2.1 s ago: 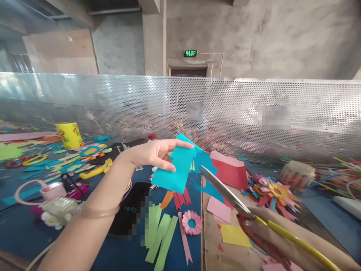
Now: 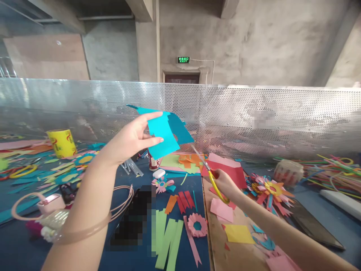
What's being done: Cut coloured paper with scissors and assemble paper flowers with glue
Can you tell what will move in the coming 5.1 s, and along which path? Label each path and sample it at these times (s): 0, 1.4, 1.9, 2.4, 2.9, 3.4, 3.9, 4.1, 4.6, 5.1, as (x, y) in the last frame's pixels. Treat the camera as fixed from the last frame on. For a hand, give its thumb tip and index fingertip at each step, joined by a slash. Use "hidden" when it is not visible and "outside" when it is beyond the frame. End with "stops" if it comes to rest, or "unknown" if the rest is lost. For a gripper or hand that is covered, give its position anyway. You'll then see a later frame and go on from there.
blue paper sheet: (165, 132) (212, 152) (205, 141) (175, 136) (184, 140) (190, 143) stops
scissors with yellow and red handles: (209, 172) hidden (236, 163) (219, 174) (208, 184) stops
left hand: (163, 139)/(162, 113) (220, 167)/(218, 140) (203, 152)/(201, 122) (174, 142)/(172, 123) (184, 149)/(182, 126) (189, 154)/(188, 129) stops

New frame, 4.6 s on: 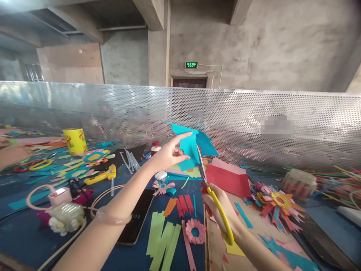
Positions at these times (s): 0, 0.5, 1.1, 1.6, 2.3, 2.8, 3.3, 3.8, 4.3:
blue paper sheet: (192, 147) (192, 147) (191, 147) (192, 148) (192, 148) (183, 139) (174, 134) (184, 140) (193, 151)
scissors with yellow and red handles: (208, 189) (208, 189) (208, 190) (209, 191) (210, 192) (205, 195) (199, 197) (200, 197) (205, 196)
left hand: (189, 158)/(190, 133) (189, 158)/(190, 133) (189, 158)/(190, 133) (190, 159)/(191, 134) (190, 159)/(192, 134) (180, 148)/(179, 122) (171, 143)/(168, 117) (180, 150)/(180, 125) (188, 160)/(191, 135)
right hand: (205, 196)/(203, 196) (205, 197)/(206, 200) (206, 197)/(208, 200) (205, 197)/(205, 201) (204, 197)/(208, 203) (199, 197)/(203, 204) (190, 206)/(196, 205) (191, 204)/(196, 208) (196, 200)/(200, 205)

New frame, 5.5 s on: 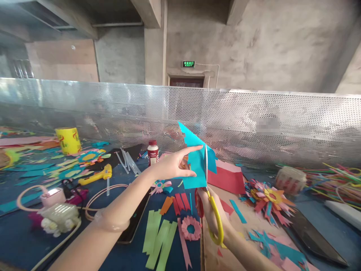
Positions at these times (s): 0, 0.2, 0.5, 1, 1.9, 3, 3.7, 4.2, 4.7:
blue paper sheet: (197, 158) (197, 159) (198, 158) (198, 159) (166, 154) (177, 171) stops
scissors with yellow and red handles: (208, 193) (208, 193) (209, 194) (208, 194) (216, 185) (223, 194) stops
left hand: (195, 176)/(201, 147) (196, 176)/(201, 147) (197, 177)/(202, 147) (198, 177)/(203, 146) (159, 167)/(174, 140) (168, 188)/(192, 160) stops
right hand: (200, 191)/(202, 201) (200, 191)/(202, 202) (200, 192)/(203, 201) (201, 191)/(203, 202) (208, 191)/(216, 197) (222, 199)/(226, 208) stops

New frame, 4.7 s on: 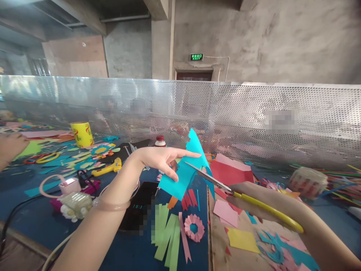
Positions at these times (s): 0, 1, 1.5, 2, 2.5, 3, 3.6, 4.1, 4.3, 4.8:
blue paper sheet: (187, 166) (176, 143) (179, 125) (186, 127) (190, 132) (190, 133) stops
scissors with yellow and red handles: (232, 193) (228, 189) (218, 177) (213, 184) (213, 184) (213, 184) (213, 185) stops
left hand: (177, 184)/(202, 156) (174, 155)/(182, 130) (183, 141)/(178, 112) (191, 148)/(186, 114) (193, 152)/(191, 119) (194, 154)/(191, 121) (193, 153)/(191, 121) (194, 154)/(191, 120) (194, 154)/(192, 120) (196, 151)/(194, 121)
right hand: (230, 197)/(235, 207) (226, 194)/(237, 201) (208, 185)/(209, 185) (207, 188)/(210, 195) (207, 190)/(210, 196) (207, 189)/(210, 195) (207, 190)/(209, 196) (207, 189)/(209, 197) (207, 191)/(209, 198) (208, 193)/(210, 199)

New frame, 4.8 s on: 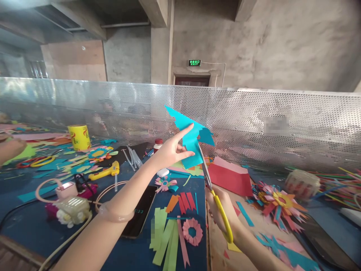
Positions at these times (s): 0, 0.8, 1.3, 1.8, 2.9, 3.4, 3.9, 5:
blue paper sheet: (192, 137) (192, 140) (194, 140) (194, 141) (197, 144) (197, 144) (187, 137) (199, 154)
scissors with yellow and red handles: (212, 190) (209, 192) (209, 193) (210, 194) (209, 194) (210, 195) (209, 195) (221, 195)
left hand: (194, 154)/(192, 126) (195, 158)/(195, 127) (196, 159)/(195, 128) (197, 152)/(195, 127) (200, 157)/(200, 130) (201, 157)/(199, 130) (191, 148)/(190, 121) (201, 151)/(205, 144)

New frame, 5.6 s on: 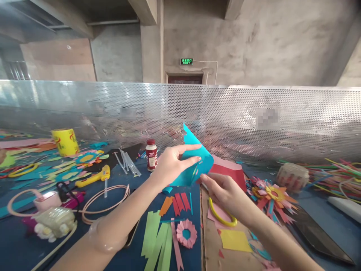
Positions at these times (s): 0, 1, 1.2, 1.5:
blue paper sheet: (193, 162) (162, 134) stops
thin blue paper strip: (200, 179) (194, 202) (193, 205) (191, 205)
left hand: (200, 157)/(201, 146) (166, 131)/(163, 118) stops
right hand: (201, 177)/(199, 189) (192, 191)/(194, 199) (192, 194)/(193, 202) (190, 196)/(191, 199)

